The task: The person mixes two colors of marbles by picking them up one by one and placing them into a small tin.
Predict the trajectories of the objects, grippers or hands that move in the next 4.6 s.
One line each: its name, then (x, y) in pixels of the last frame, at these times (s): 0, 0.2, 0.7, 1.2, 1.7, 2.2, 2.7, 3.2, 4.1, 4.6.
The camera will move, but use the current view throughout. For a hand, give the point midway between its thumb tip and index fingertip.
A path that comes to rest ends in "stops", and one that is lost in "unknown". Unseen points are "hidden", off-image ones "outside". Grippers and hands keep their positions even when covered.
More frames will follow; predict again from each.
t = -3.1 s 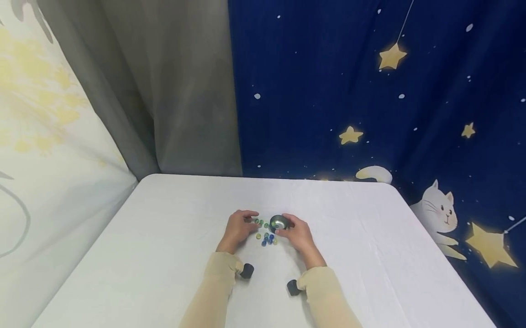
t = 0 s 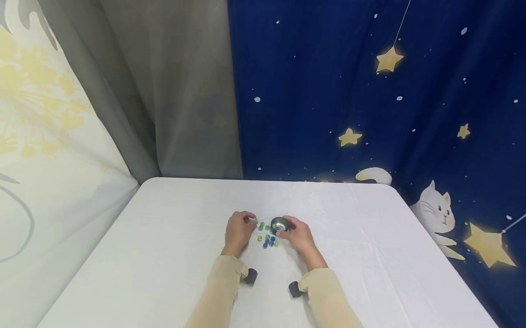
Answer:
yellow-green glass marble: (255, 220) (255, 219) (257, 218) (261, 217) (266, 216) (269, 217) (272, 219) (273, 225) hidden hidden
left hand: (251, 220) (251, 219) (253, 217) (256, 216) (261, 216) (265, 216) (268, 217) (268, 217) (260, 216) (257, 218)

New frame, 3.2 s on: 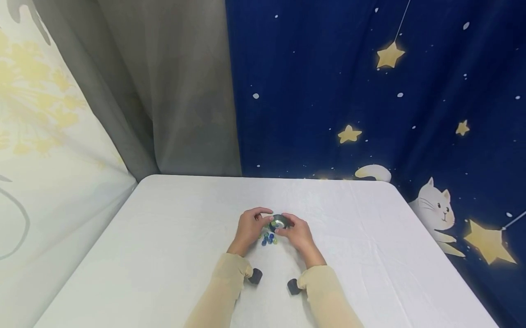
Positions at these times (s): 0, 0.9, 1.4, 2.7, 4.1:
left hand: (268, 215) (259, 214) (256, 216) (255, 225) (255, 226)

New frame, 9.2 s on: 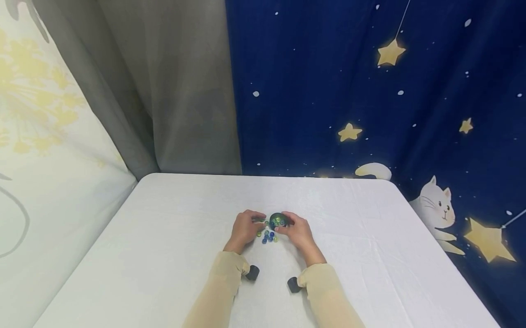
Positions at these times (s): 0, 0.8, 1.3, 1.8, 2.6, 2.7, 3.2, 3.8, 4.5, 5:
green glass marble: (263, 220) (263, 220) (263, 221) (263, 219) (264, 213) (265, 211) (265, 207) (268, 208) (272, 212) hidden
left hand: (260, 221) (258, 222) (258, 223) (259, 221) (260, 213) (260, 212) (262, 207) stops

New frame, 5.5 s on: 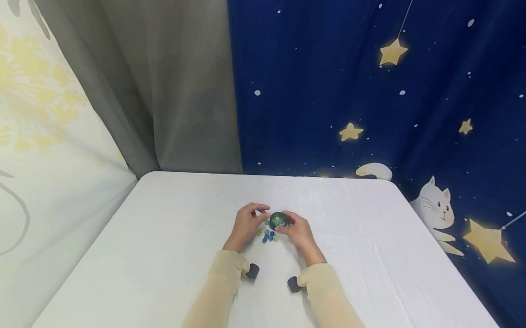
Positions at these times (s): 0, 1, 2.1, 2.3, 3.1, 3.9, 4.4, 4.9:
yellow glass marble: (259, 233) (259, 233) (259, 233) (259, 233) (259, 231) (260, 224) (260, 223) (263, 218)
left hand: (264, 212) (259, 227) (256, 233) (256, 234) (255, 233) (255, 226) (255, 225) (258, 220)

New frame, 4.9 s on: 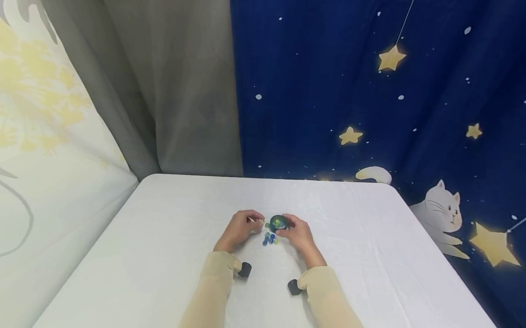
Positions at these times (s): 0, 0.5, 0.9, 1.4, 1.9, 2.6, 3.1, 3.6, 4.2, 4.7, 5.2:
left hand: (258, 222) (261, 218) (263, 217) (266, 216) (267, 218) (265, 227) (264, 237) (261, 242) stops

